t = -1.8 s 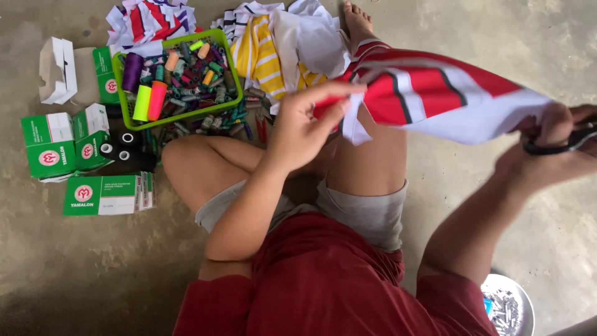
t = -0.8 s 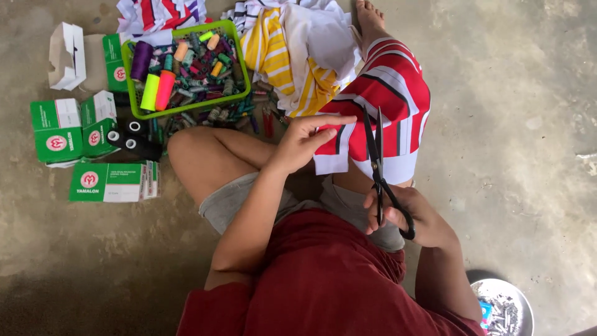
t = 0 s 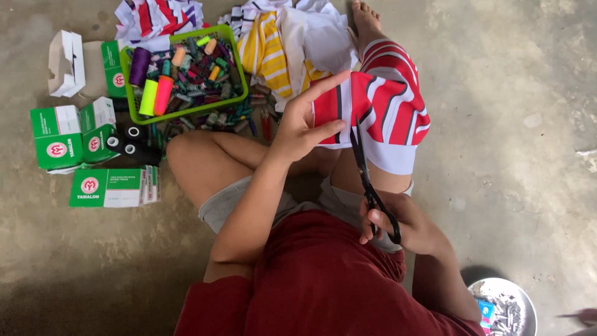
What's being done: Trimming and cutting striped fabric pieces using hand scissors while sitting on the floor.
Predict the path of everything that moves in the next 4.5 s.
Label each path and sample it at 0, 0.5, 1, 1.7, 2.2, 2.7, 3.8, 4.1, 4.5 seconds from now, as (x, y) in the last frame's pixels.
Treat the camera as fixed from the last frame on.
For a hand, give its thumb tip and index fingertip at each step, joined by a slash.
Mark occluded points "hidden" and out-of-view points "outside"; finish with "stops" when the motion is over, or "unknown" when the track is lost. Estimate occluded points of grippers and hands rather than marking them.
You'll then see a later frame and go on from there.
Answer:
black scissors: (364, 177) (357, 172) (355, 174) (355, 172) (354, 173) (354, 173) (447, 107) (569, 125) (463, 142)
red and white striped fabric: (382, 110) (382, 113) (379, 116) (376, 116) (375, 116) (375, 117) (371, 114) (466, 61) (370, 120)
left hand: (348, 123)/(348, 73) (352, 149)/(351, 85) (353, 158)/(346, 85) (352, 157)/(342, 82) (352, 161)/(342, 85) (351, 163)/(341, 87) (327, 122)/(341, 107) (363, 83)/(380, 63) (334, 137)/(338, 102)
right hand: (368, 213)/(363, 226) (351, 206)/(344, 217) (344, 210)/(342, 213) (338, 209)/(342, 217) (337, 207)/(342, 216) (335, 204)/(340, 215) (434, 133)/(428, 128) (588, 90)/(576, 103) (460, 180)/(415, 178)

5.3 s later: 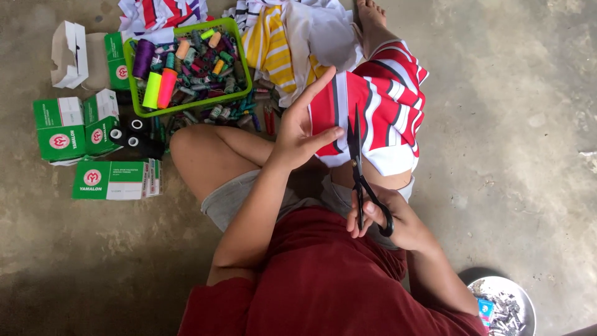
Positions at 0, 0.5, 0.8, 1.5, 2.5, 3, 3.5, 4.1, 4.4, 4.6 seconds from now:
black scissors: (357, 168) (353, 169) (353, 169) (352, 169) (349, 172) (426, 125) (586, 91) (372, 168) (372, 169) (363, 163)
red and white striped fabric: (375, 112) (375, 115) (375, 115) (374, 115) (367, 110) (377, 108) (472, 45) (377, 110) stops
left hand: (344, 130)/(332, 69) (346, 148)/(338, 79) (348, 151)/(337, 78) (350, 155)/(340, 83) (330, 134)/(317, 73) (332, 137)/(340, 129) (397, 78)/(411, 29) (351, 114)/(349, 65) (350, 121)/(349, 65) (351, 130)/(350, 69)
right hand: (362, 204)/(349, 210) (350, 207)/(343, 210) (348, 205)/(344, 209) (343, 204)/(342, 210) (347, 207)/(357, 211) (413, 157)/(417, 147) (576, 75)/(582, 70) (382, 197)/(376, 213) (383, 197)/(376, 213) (373, 193)/(362, 203)

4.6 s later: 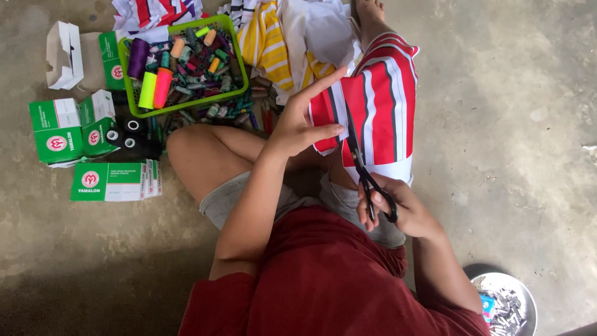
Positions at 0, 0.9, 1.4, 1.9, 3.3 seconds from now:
black scissors: (360, 163) (353, 158) (351, 158) (351, 156) (322, 114)
red and white striped fabric: (373, 110) (372, 111) (372, 113) (372, 113) (308, 202)
left hand: (346, 131)/(345, 68) (344, 136)/(342, 73) (345, 136)/(341, 74) (342, 137)/(341, 74) (329, 177)/(327, 150)
right hand: (370, 195)/(359, 205) (356, 190)/(346, 195) (354, 191)/(348, 198) (352, 190)/(348, 194) (326, 157)/(333, 141)

